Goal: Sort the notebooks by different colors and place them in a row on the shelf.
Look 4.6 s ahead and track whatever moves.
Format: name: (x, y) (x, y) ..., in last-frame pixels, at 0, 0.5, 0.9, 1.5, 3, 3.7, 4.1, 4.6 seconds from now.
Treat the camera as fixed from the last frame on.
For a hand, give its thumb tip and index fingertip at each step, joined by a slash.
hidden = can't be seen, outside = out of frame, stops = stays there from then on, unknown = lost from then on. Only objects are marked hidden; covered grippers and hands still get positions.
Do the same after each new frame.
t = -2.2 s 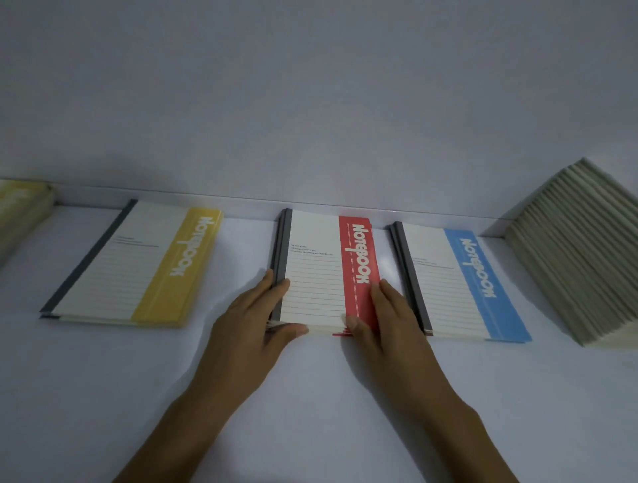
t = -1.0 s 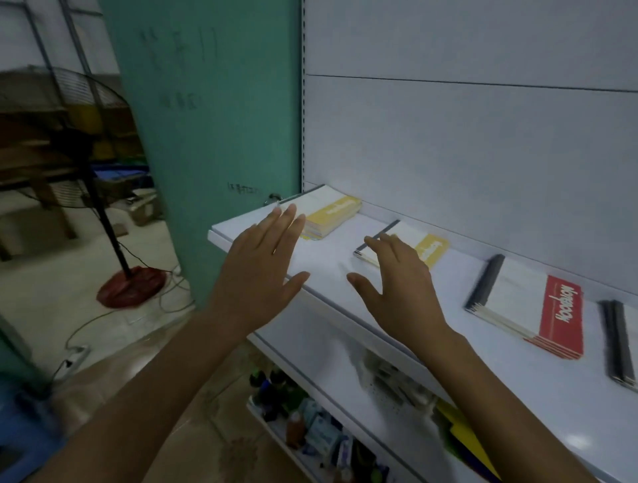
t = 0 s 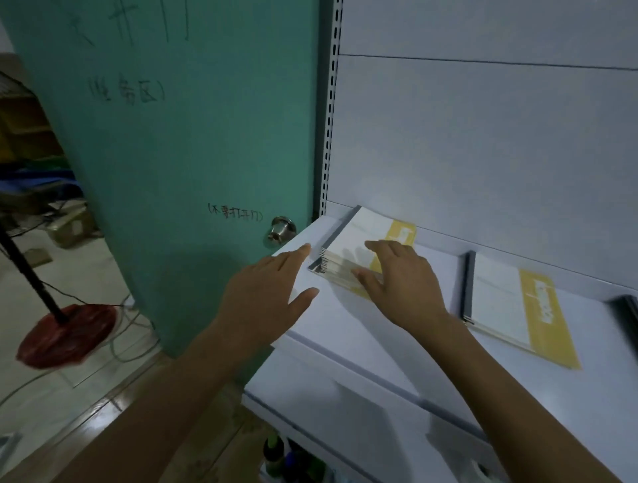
yellow-striped notebook: (367, 237) (349, 242) (338, 237) (382, 256) (437, 344) (543, 313) (527, 299) (514, 302)
red-striped notebook: hidden (390, 242) (390, 242) (390, 242) (373, 272) (419, 241) (451, 238) (514, 258)
left hand: (316, 284)/(307, 242) (304, 232)/(308, 254) (296, 234)/(306, 240) (306, 219)/(316, 246) (328, 305)/(338, 281) (382, 262)/(388, 245) (418, 249)/(428, 231) (482, 269)/(482, 252)
right hand: (357, 269)/(368, 245) (320, 258)/(338, 239) (315, 246)/(340, 235) (362, 286)/(372, 273) (448, 415)/(463, 392) (595, 349)/(599, 333) (569, 320)/(558, 310) (614, 296)/(593, 291)

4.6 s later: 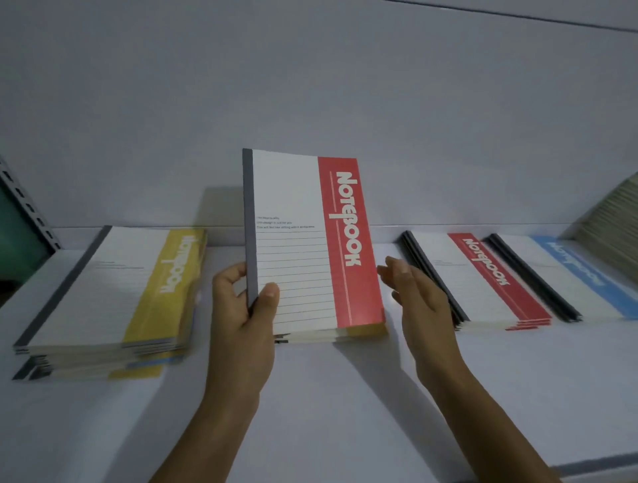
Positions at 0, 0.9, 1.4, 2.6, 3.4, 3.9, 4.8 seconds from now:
red-striped notebook: (311, 241) (470, 277) (461, 264) stops
yellow-striped notebook: (122, 286) (122, 286) (122, 286) (122, 286) (122, 286) (90, 284) (59, 287)
blue-striped notebook: hidden hidden hidden hidden hidden (166, 282) (189, 339)
left hand: (273, 282)/(263, 264) (499, 323)/(433, 263) (512, 324)/(434, 265) outside/(86, 430) (69, 305)/(61, 294) outside/(14, 286) outside
right hand: (396, 263)/(380, 262) (511, 302)/(506, 274) (511, 322)/(504, 271) outside/(270, 409) (160, 302)/(192, 270) (154, 288)/(205, 266) (198, 372)/(224, 353)

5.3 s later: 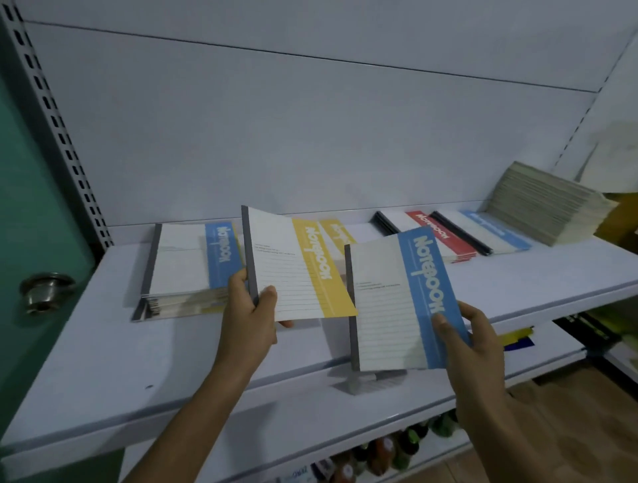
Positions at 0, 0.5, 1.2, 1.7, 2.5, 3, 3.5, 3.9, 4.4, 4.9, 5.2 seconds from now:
yellow-striped notebook: (297, 267) (335, 245) stops
blue-striped notebook: (405, 301) (432, 274) (404, 228) (477, 206) (479, 233) stops
left hand: (269, 285)/(262, 266) (315, 258)/(305, 243) (315, 255)/(298, 233) (479, 209)/(467, 204) (505, 252)/(476, 224) (507, 249)/(480, 221) (511, 283)/(477, 257) (413, 389)/(353, 345) (259, 419)/(200, 377) (184, 308)/(151, 280) (159, 265)/(141, 257)
right hand: (439, 309)/(446, 300) (467, 283)/(470, 278) (434, 230)/(437, 227) (507, 211)/(512, 204) (516, 237)/(506, 232) (514, 236)/(508, 231) (513, 257)/(500, 240) (460, 310)/(429, 278) (299, 321)/(289, 303) (231, 261)/(256, 248) (215, 259)/(242, 273)

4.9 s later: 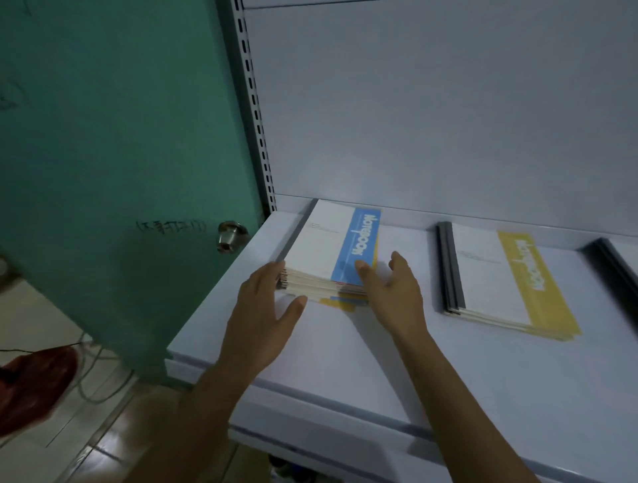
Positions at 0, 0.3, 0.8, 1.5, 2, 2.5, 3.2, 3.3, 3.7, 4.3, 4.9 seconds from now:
blue-striped notebook: (332, 242) (332, 242) (366, 272) (385, 308) outside outside outside outside outside outside outside
red-striped notebook: hidden hidden (318, 231) (283, 218) (503, 317) outside outside outside outside stops
left hand: (302, 294)/(283, 257) (292, 245)/(283, 232) (314, 250)/(313, 251) (251, 240)/(258, 233) (457, 351)/(459, 330) outside outside outside outside outside outside
right hand: (359, 259)/(394, 250) (345, 252)/(371, 272) (376, 294)/(389, 277) (400, 347)/(415, 327) outside unknown

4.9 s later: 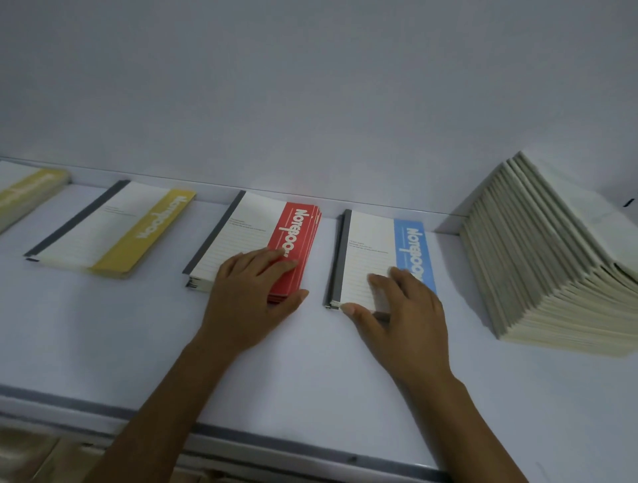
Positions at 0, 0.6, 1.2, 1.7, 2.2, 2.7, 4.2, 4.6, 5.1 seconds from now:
yellow-striped notebook: (22, 187) (22, 187) (22, 187) (22, 187) (22, 187) outside outside outside (51, 293)
left hand: (304, 290)/(291, 265) (199, 282)/(195, 231) outside outside outside outside outside outside outside
right hand: (350, 303)/(375, 281) (226, 276)/(272, 219) outside outside outside outside outside outside (16, 319)/(39, 307)

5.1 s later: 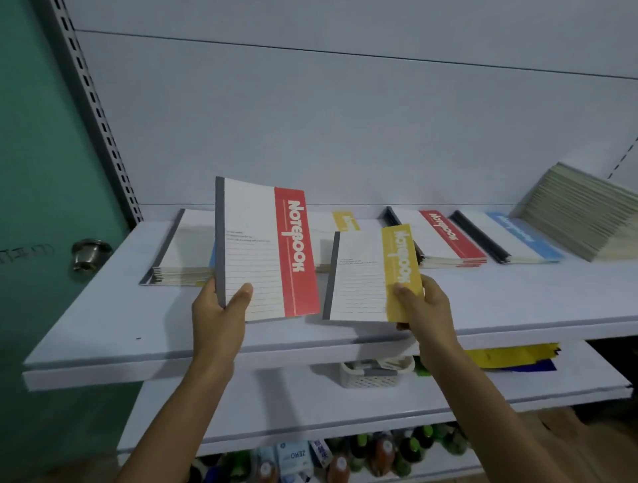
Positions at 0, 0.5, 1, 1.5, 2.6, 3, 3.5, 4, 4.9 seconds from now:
yellow-striped notebook: (373, 275) (339, 231) (345, 235) stops
red-striped notebook: (266, 250) (271, 209) (319, 209) (430, 219) (431, 234) stops
blue-striped notebook: (189, 241) (189, 241) (189, 241) (189, 241) (189, 241) (189, 241) (189, 241) (189, 241) (222, 251)
left hand: (250, 281)/(239, 262) (250, 220)/(249, 210) (302, 219)/(302, 212) (421, 225)/(412, 215) (431, 240)/(410, 222) (399, 253)/(370, 230) (190, 359)/(160, 314) (143, 324)/(135, 290) (177, 242)/(169, 251)
right hand: (400, 281)/(401, 275) (360, 233)/(360, 244) (352, 236)/(358, 233) (465, 225)/(465, 224) (461, 239)/(464, 228) (409, 256)/(409, 234) (243, 340)/(252, 298) (220, 304)/(230, 279) (220, 270)/(244, 265)

